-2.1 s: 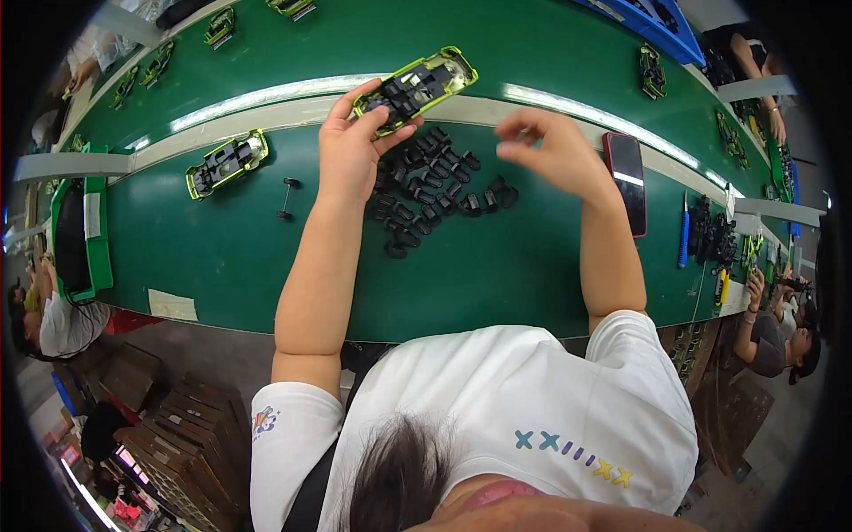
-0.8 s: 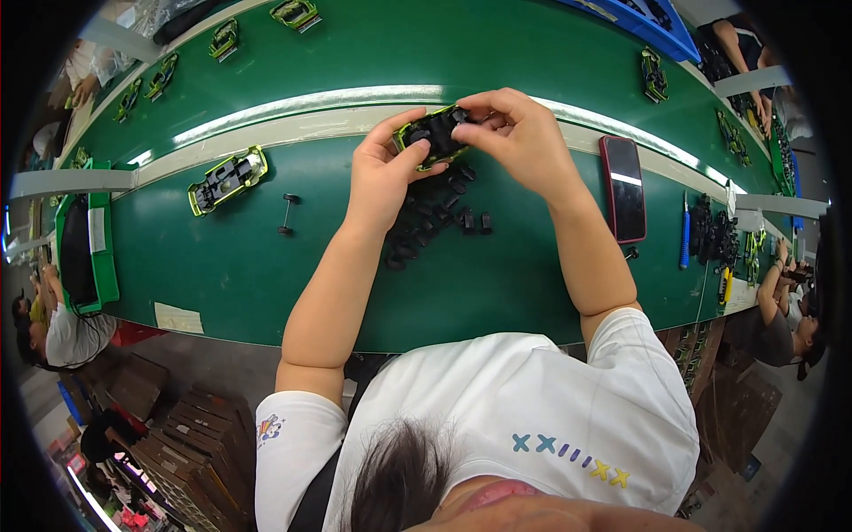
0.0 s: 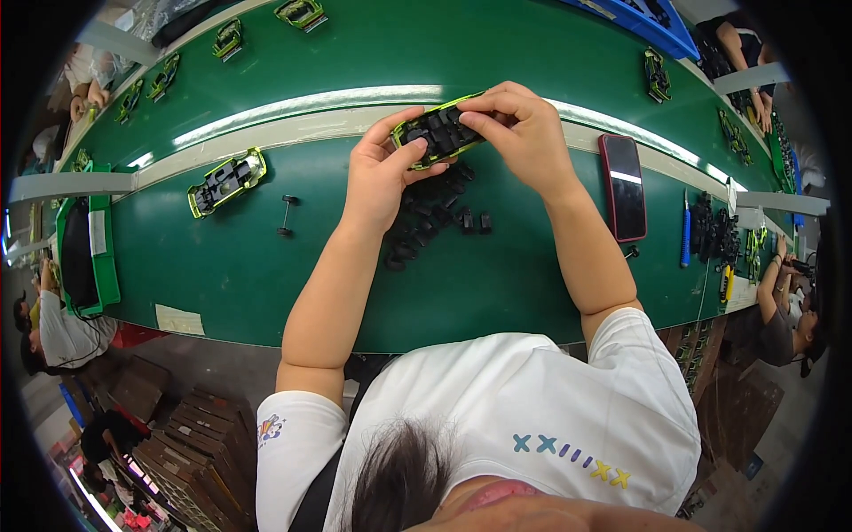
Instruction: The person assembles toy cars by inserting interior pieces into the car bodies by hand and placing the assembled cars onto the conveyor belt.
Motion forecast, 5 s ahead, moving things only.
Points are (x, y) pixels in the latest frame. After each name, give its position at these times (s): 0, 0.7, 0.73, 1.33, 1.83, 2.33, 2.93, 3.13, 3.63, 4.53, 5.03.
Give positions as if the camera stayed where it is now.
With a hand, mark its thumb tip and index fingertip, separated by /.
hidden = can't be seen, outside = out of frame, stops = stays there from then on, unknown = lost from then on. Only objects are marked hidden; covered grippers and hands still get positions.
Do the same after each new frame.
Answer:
lime green toy car body: (445, 128) (453, 123) (454, 122) (454, 124) (452, 124) (451, 122) (447, 122) (443, 118) (429, 117) (418, 101) (524, 52)
small black plastic seat piece: (454, 125) (454, 123) (455, 122) (455, 124) (453, 124) (455, 121) (452, 121) (448, 116) (434, 114) (424, 97) hidden
left hand: (424, 143)/(424, 112) (421, 140)/(420, 106) (420, 140)/(420, 106) (424, 142)/(423, 106) (420, 139)/(420, 105) (418, 139)/(419, 106) (413, 134)/(413, 104) (407, 129)/(405, 102) (393, 124)/(399, 102) (400, 124)/(389, 102) (427, 135)/(386, 99)
right hand: (466, 120)/(463, 106) (461, 110)/(475, 88) (461, 109)/(476, 88) (461, 108)/(475, 89) (460, 121)/(474, 89) (465, 109)/(471, 92) (476, 91)/(482, 80) (472, 121)/(473, 67) (460, 141)/(444, 99) (452, 90)/(481, 68) (502, 44)/(542, 20)

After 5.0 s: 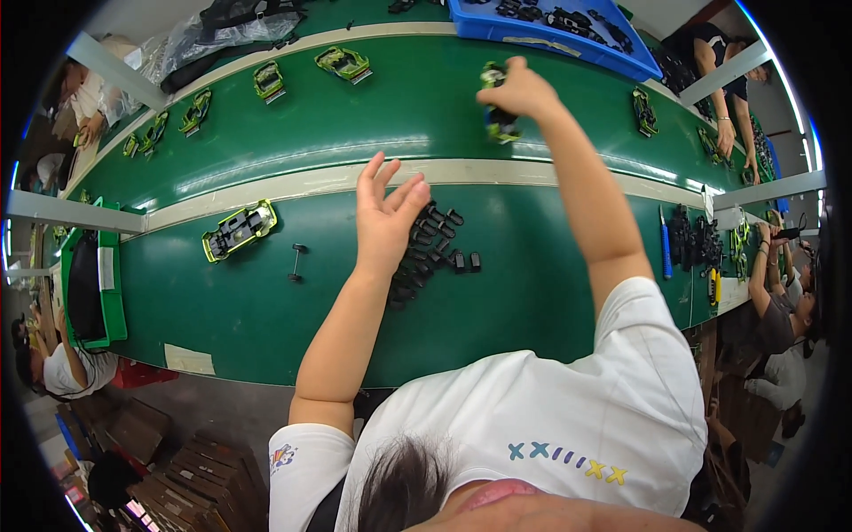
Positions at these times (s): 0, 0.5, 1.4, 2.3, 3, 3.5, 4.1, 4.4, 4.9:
lime green toy car body: (499, 104) (564, 98) (588, 97) stops
lime green toy car body: (342, 63) (342, 63) (339, 135) (367, 160) (353, 147) (392, 166) (425, 185) (421, 184) (422, 179)
long black plastic interior frame: hidden hidden hidden hidden (397, 33) (459, 77) (439, 175) (435, 177) (429, 176)
left hand: (420, 188)/(383, 157) (373, 168)/(370, 159) (362, 157)/(336, 150) (352, 165)/(362, 157) (347, 169)/(357, 160) (361, 163)/(375, 152) (397, 179)/(409, 162) (409, 189)/(409, 163) (407, 188)/(405, 162)
right hand: (480, 98)/(514, 70) (541, 76)/(569, 53) (338, 100)/(362, 101) (392, 70)/(413, 71) (396, 57)/(403, 50) (492, 67)/(484, 62) (467, 147)/(454, 146) (463, 149)/(455, 149) (460, 145)/(475, 124)

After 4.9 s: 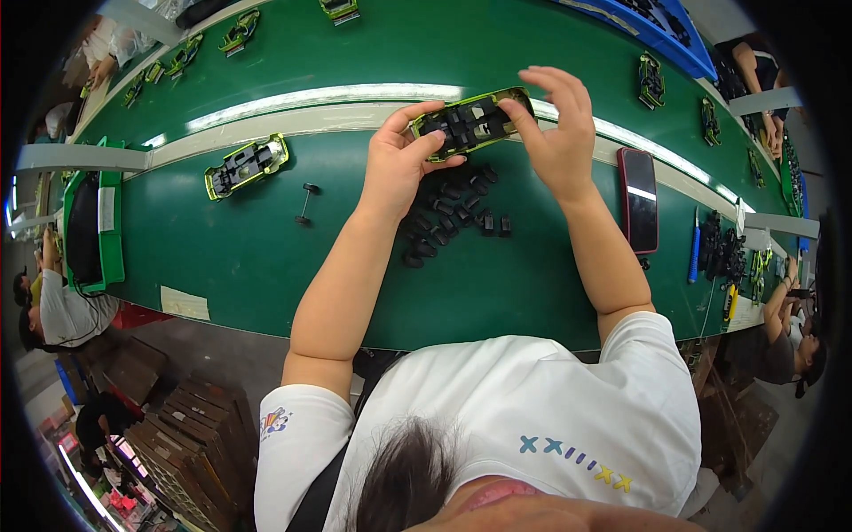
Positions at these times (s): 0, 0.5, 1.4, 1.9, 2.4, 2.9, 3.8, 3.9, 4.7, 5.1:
lime green toy car body: (471, 122) (476, 126) (433, 100) (444, 108) (486, 146) (485, 139) (488, 138) (490, 138) (467, 117) (481, 102)
long black plastic interior frame: (469, 124) (471, 128) (427, 101) (439, 109) (480, 148) (478, 140) (480, 139) (481, 139) (458, 120) hidden
small black plastic seat piece: hidden hidden (460, 178) (522, 169) (498, 142) (487, 137) (485, 137) (487, 137) (469, 115) hidden
left hand: (442, 133)/(443, 105) (443, 135)/(444, 107) (395, 115)/(393, 93) (410, 120)/(409, 96) (460, 150)/(463, 123) (460, 147)/(460, 117) (458, 145)/(461, 117) (458, 146)/(460, 118) (442, 132)/(435, 110) (467, 144)/(438, 109)
right hand: (510, 95)/(530, 76) (493, 118)/(494, 113) (472, 174)/(489, 157) (515, 165)/(519, 159) (500, 131)/(501, 129) (491, 131)/(501, 132) (494, 122)/(506, 104) (494, 123)/(506, 105) (486, 104)/(530, 76) (455, 89)/(499, 43)

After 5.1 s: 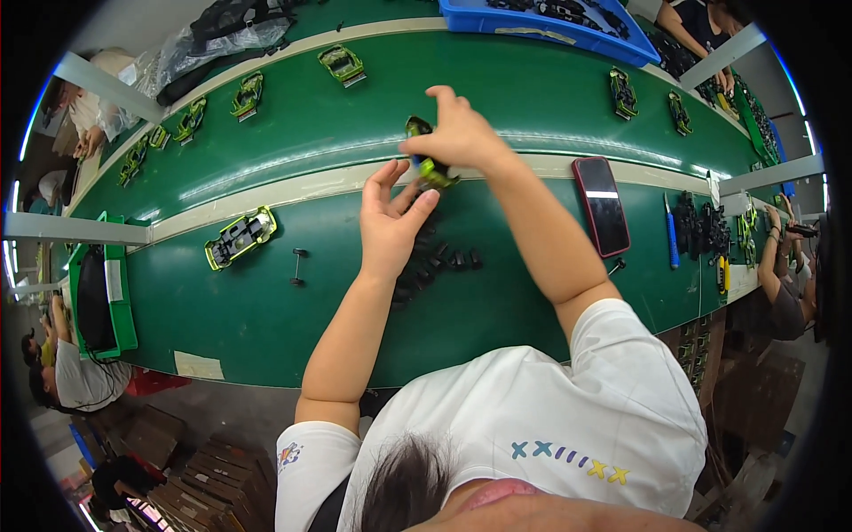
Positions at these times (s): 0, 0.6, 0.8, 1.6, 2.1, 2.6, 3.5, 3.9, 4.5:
lime green toy car body: (429, 153) (552, 73) (564, 77) stops
lime green toy car body: (342, 64) (342, 64) (342, 64) (348, 135) (410, 154) (341, 153) (353, 150) (358, 157) (410, 165)
long black plastic interior frame: hidden hidden hidden hidden hidden hidden hidden outside (432, 135)
left hand: (424, 193)/(396, 165) (371, 171)/(365, 162) (363, 169)/(361, 162) (315, 159)/(345, 154) (363, 159)/(384, 152) (339, 170)/(324, 146) (333, 181)/(332, 168) (334, 169)/(343, 159) (361, 167)/(384, 157)
right hand: (408, 144)/(442, 90) (536, 69)/(564, 41) (443, 44)/(464, 18) (372, 144)/(340, 91) (391, 160)/(409, 103) (464, 117)/(475, 106) (491, 5)/outside outside (468, 103)/(458, 99)

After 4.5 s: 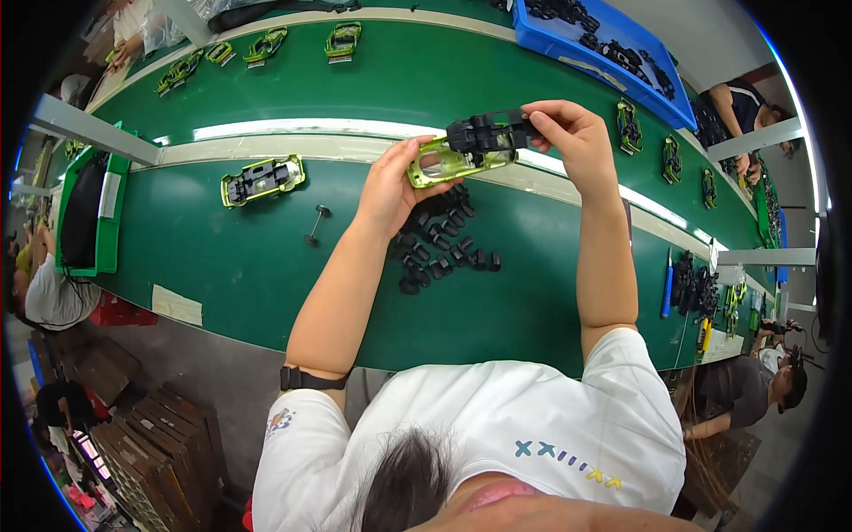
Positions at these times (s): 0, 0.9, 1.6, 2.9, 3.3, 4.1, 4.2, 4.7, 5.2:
lime green toy car body: (462, 156) (466, 170) (474, 170) (482, 183) (488, 187) (486, 181) (486, 180) (482, 176) (425, 132)
long black plastic interior frame: (490, 134) (469, 172) (472, 172) (474, 187) (479, 191) (477, 185) (476, 184) (472, 180) (422, 133)
left hand: (410, 144)/(433, 141) (435, 171)/(447, 150) (448, 179)/(451, 150) (451, 189)/(457, 161) (458, 193)/(463, 164) (452, 187)/(456, 161) (451, 186)/(455, 160) (447, 183)/(451, 157) (400, 147)/(398, 124)
right hand: (533, 115)/(523, 109) (505, 154)/(497, 149) (501, 162)/(501, 156) (483, 175)/(493, 163) (489, 177)/(501, 166) (491, 181)/(500, 154) (491, 182)/(500, 150) (493, 165)/(495, 168) (502, 165)/(499, 160)

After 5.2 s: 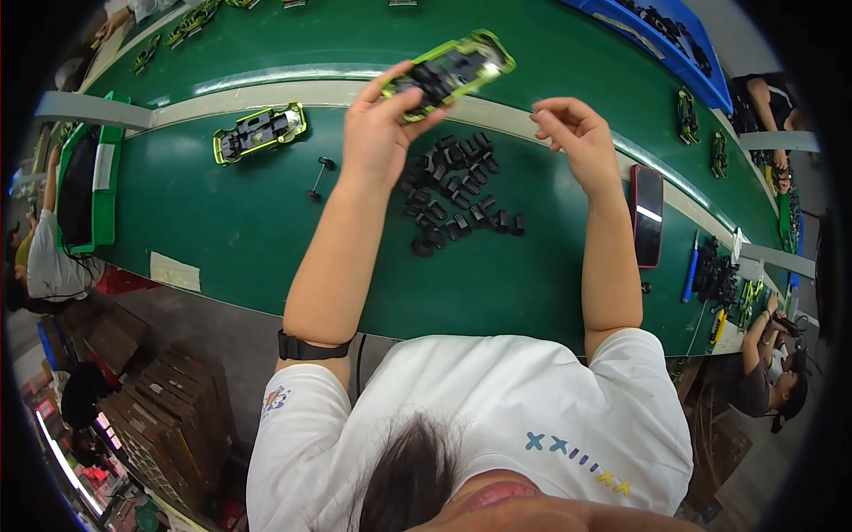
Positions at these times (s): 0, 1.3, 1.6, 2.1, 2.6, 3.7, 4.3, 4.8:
lime green toy car body: (447, 76) (492, 124) (498, 127) (502, 127) (507, 129) (498, 114) stops
long black plastic interior frame: (443, 78) (489, 125) (494, 127) (497, 129) (502, 130) (495, 114) stops
small black plastic seat piece: hidden (526, 116) (514, 125) (506, 125) (507, 128) (505, 112) stops
left hand: (417, 93)/(415, 68) (464, 126)/(473, 98) (467, 131)/(477, 103) (470, 132)/(478, 102) (470, 134)/(482, 103) (456, 117)/(466, 93) (464, 125)/(472, 95) (472, 124)/(474, 97)
right hand: (534, 119)/(530, 114) (530, 109)/(531, 101) (519, 120)/(520, 115) (522, 117)/(540, 100) (517, 113)/(527, 96) (562, 81)/(551, 83) (505, 118)/(519, 83) (531, 93)/(532, 80)

